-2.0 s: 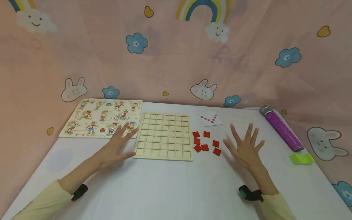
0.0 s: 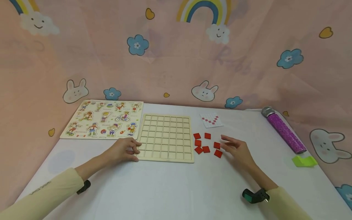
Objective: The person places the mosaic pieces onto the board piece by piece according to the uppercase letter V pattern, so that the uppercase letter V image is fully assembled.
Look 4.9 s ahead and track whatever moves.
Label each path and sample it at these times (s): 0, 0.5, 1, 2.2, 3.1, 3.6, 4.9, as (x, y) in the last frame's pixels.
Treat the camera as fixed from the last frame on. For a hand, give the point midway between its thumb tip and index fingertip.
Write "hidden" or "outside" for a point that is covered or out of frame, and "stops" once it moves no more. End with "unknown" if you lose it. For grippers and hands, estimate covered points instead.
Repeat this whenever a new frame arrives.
red square mosaic tile: (217, 145) (217, 145) (216, 144) (219, 143) (221, 139) (215, 140) (194, 142)
right hand: (226, 139) (225, 142) (224, 143) (225, 143) (227, 138) (222, 138) (202, 140)

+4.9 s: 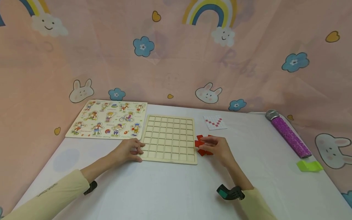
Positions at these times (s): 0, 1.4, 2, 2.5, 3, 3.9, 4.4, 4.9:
red square mosaic tile: (198, 144) (184, 146) (175, 148) (172, 149) (169, 149) stops
right hand: (205, 142) (190, 145) (182, 147) (178, 148) (175, 148) (176, 147) (177, 146) (195, 143)

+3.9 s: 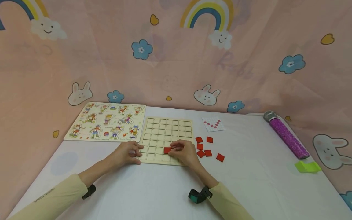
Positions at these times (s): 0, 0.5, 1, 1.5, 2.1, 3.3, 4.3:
right hand: (174, 149) (176, 148) (193, 145) (217, 145) (227, 154) (227, 155) (226, 152)

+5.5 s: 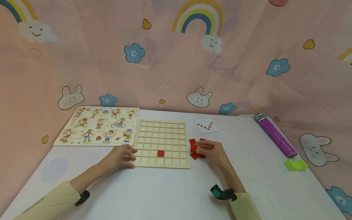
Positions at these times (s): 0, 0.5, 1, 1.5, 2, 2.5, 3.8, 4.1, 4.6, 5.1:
red square mosaic tile: (194, 147) (187, 147) (179, 147) (169, 146) (163, 145) (160, 146) (155, 146) stops
right hand: (202, 145) (194, 145) (186, 145) (176, 143) (171, 143) (167, 144) (163, 143) (162, 143) (173, 141) (210, 138)

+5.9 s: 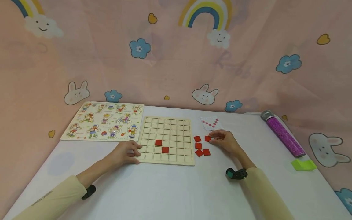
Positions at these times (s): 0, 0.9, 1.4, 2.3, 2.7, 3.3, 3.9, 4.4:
red square mosaic tile: (208, 139) (204, 136) (197, 134) (183, 133) (175, 133) (164, 134) (157, 136) (154, 135)
right hand: (214, 137) (211, 135) (204, 133) (189, 132) (182, 132) (171, 133) (163, 134) (161, 134)

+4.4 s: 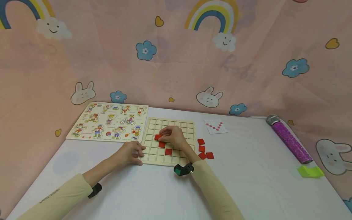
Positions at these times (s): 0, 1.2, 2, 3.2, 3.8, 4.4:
right hand: (165, 136) (164, 135) (179, 131) (217, 149) (216, 154) (217, 153)

